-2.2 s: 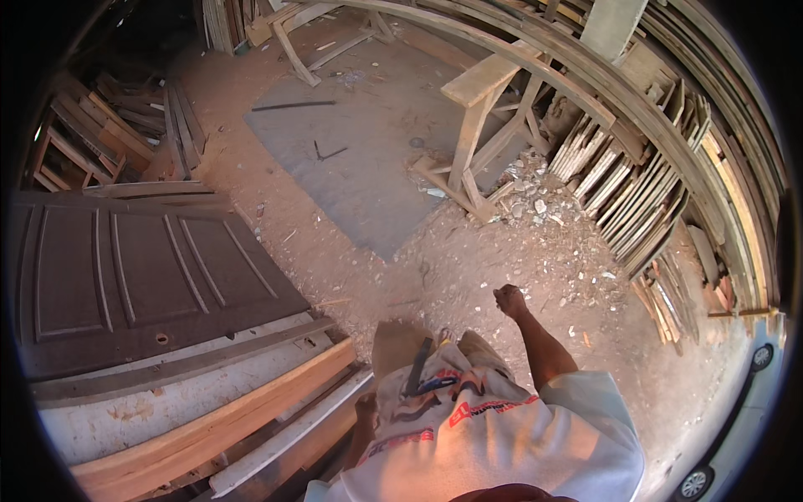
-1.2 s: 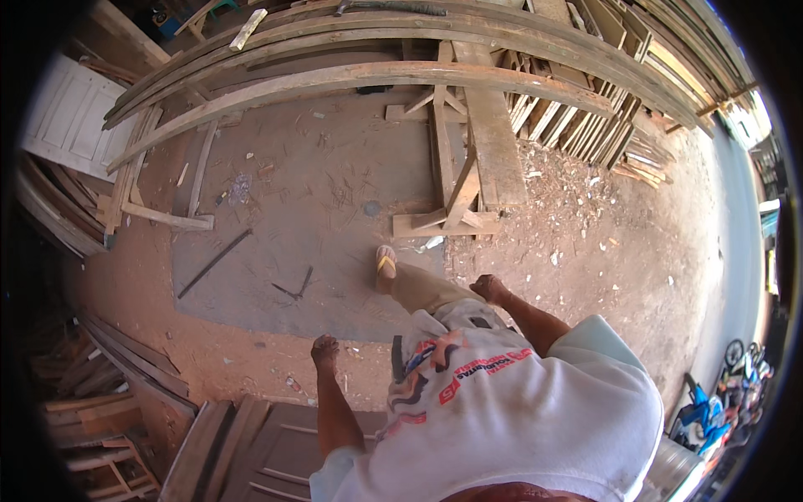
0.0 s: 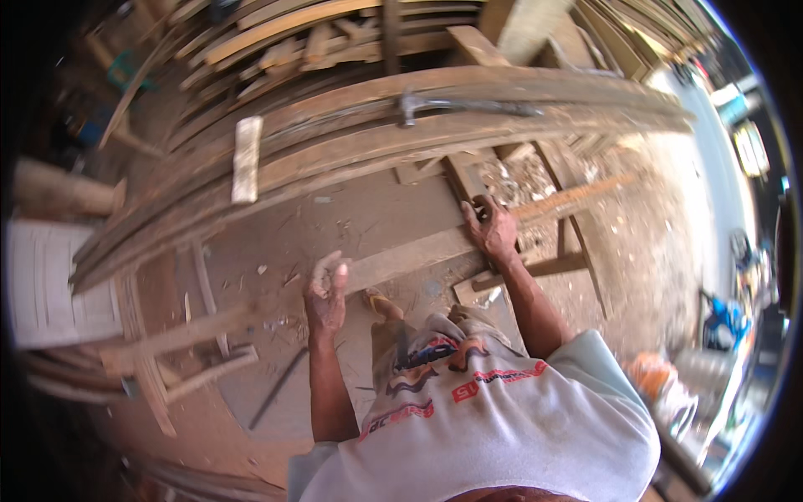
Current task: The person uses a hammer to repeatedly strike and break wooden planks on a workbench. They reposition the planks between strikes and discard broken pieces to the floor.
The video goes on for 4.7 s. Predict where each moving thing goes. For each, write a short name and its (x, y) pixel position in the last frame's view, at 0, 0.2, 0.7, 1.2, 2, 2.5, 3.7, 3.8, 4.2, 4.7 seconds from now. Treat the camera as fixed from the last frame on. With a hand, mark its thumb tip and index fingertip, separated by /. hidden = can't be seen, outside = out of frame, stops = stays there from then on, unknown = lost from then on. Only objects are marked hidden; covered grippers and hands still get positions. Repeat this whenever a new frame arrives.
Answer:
claw hammer with black wrapped handle: (467, 105) (467, 105) (464, 107) (496, 121) (567, 272) (616, 314) (637, 329) (641, 323) (671, 263) (645, 195)
long narrow orange-brown wooden plank: (383, 265) (383, 265) (383, 265) (383, 265) (383, 265) (437, 270) (469, 291) (496, 283) (524, 267) (518, 268)
left hand: (345, 266)/(337, 254) (356, 194)/(351, 183) (416, 121)/(392, 95) (423, 125)/(422, 134) (446, 264)/(428, 216) (430, 301)/(421, 267) (480, 313)/(451, 251) (518, 304)/(492, 240) (533, 285)/(519, 255) (524, 285)/(515, 258)
right hand: (466, 207)/(477, 201) (465, 210)/(476, 206) (455, 215)/(471, 212) (455, 209)/(469, 205) (624, 263)/(594, 252) (667, 311)/(651, 304) (662, 329)/(657, 327) (665, 321)/(659, 319) (706, 254)/(691, 247) (656, 152)/(651, 164)

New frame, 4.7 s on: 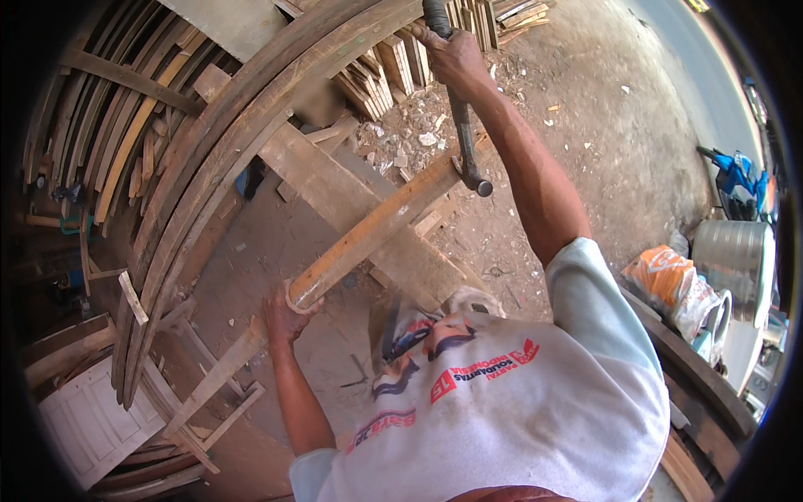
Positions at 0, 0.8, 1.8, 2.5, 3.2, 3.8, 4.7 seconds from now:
claw hammer with black wrapped handle: (457, 100) (480, 92) (479, 107) (489, 103) (429, 125) (348, 262) (279, 386)
long narrow orange-brown wooden plank: (307, 289) (309, 292) (311, 294) (310, 290) (310, 286) (298, 293) (250, 343)
left hand: (320, 304)/(295, 283) (319, 306)/(294, 283) (319, 312)/(295, 287) (321, 304)/(297, 286) (323, 302)/(297, 283) (323, 300)/(299, 279) (285, 353)/(278, 348)
right hand: (414, 35)/(433, 54) (480, 18)/(486, 41) (478, 27)/(490, 49) (511, 12)/(512, 32) (377, 104)/(404, 87) (308, 266)/(330, 260) (301, 438)/(274, 349)

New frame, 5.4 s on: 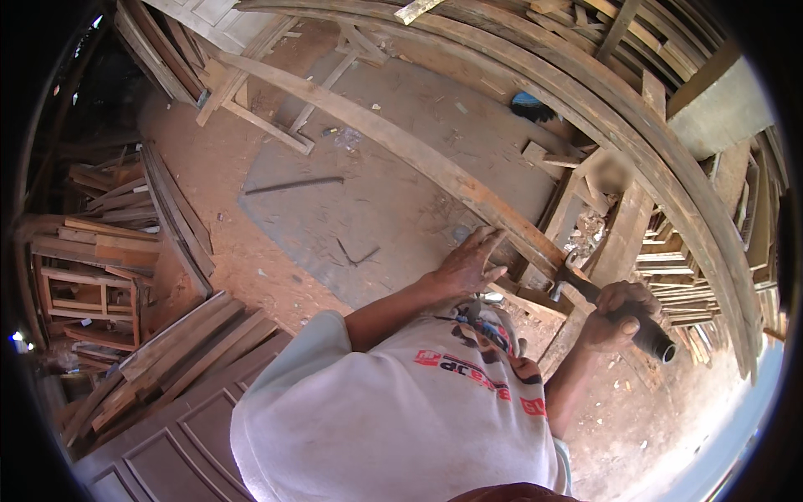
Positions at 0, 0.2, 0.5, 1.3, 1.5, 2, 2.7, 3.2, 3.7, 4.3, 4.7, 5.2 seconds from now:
claw hammer with black wrapped handle: (605, 301) (611, 296) (620, 296) (445, 180) (378, 160) (367, 162) (384, 162) (383, 170) (380, 158) (385, 170) stops
long narrow orange-brown wooden plank: (439, 169) (439, 169) (439, 169) (439, 169) (447, 184) (446, 188) (444, 186) (447, 187) (447, 184) (452, 189) (460, 192) (459, 199)
left hand: (505, 270)/(504, 229) (501, 264)/(498, 221) (497, 286)/(496, 252) (371, 140)/(376, 162) (320, 132)/(317, 150) (329, 125)/(321, 142) (342, 112)/(333, 120) (341, 127)/(336, 137) (335, 111)/(324, 122) (345, 132)/(335, 140) (344, 126)/(334, 134) (347, 125)/(338, 129)
right hand: (633, 328)/(635, 291) (628, 314)/(628, 272) (646, 323)/(632, 275) (499, 185)/(508, 194) (557, 238)/(568, 244) (564, 247)/(574, 254) (566, 247)/(572, 255) stops

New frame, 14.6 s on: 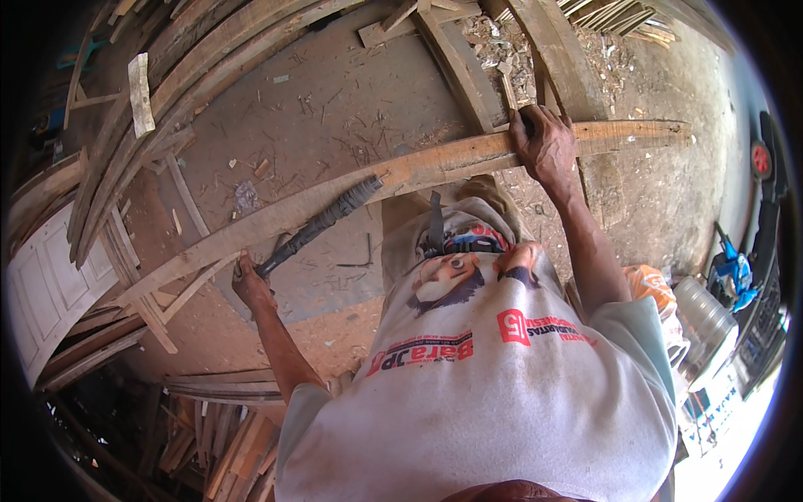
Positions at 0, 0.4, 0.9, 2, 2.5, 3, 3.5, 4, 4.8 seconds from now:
claw hammer with black wrapped handle: (312, 228) (308, 229) (290, 243) (282, 227) (289, 247) (288, 233) (297, 235) (273, 224) (265, 219)
left hand: (243, 251)/(252, 263) (244, 251)/(251, 260) (193, 304)/(213, 294) (180, 268)/(197, 269) (157, 316)/(189, 308) (146, 280)/(182, 283) (182, 283)/(196, 275) (205, 275)/(236, 226) (280, 188)/(309, 201)

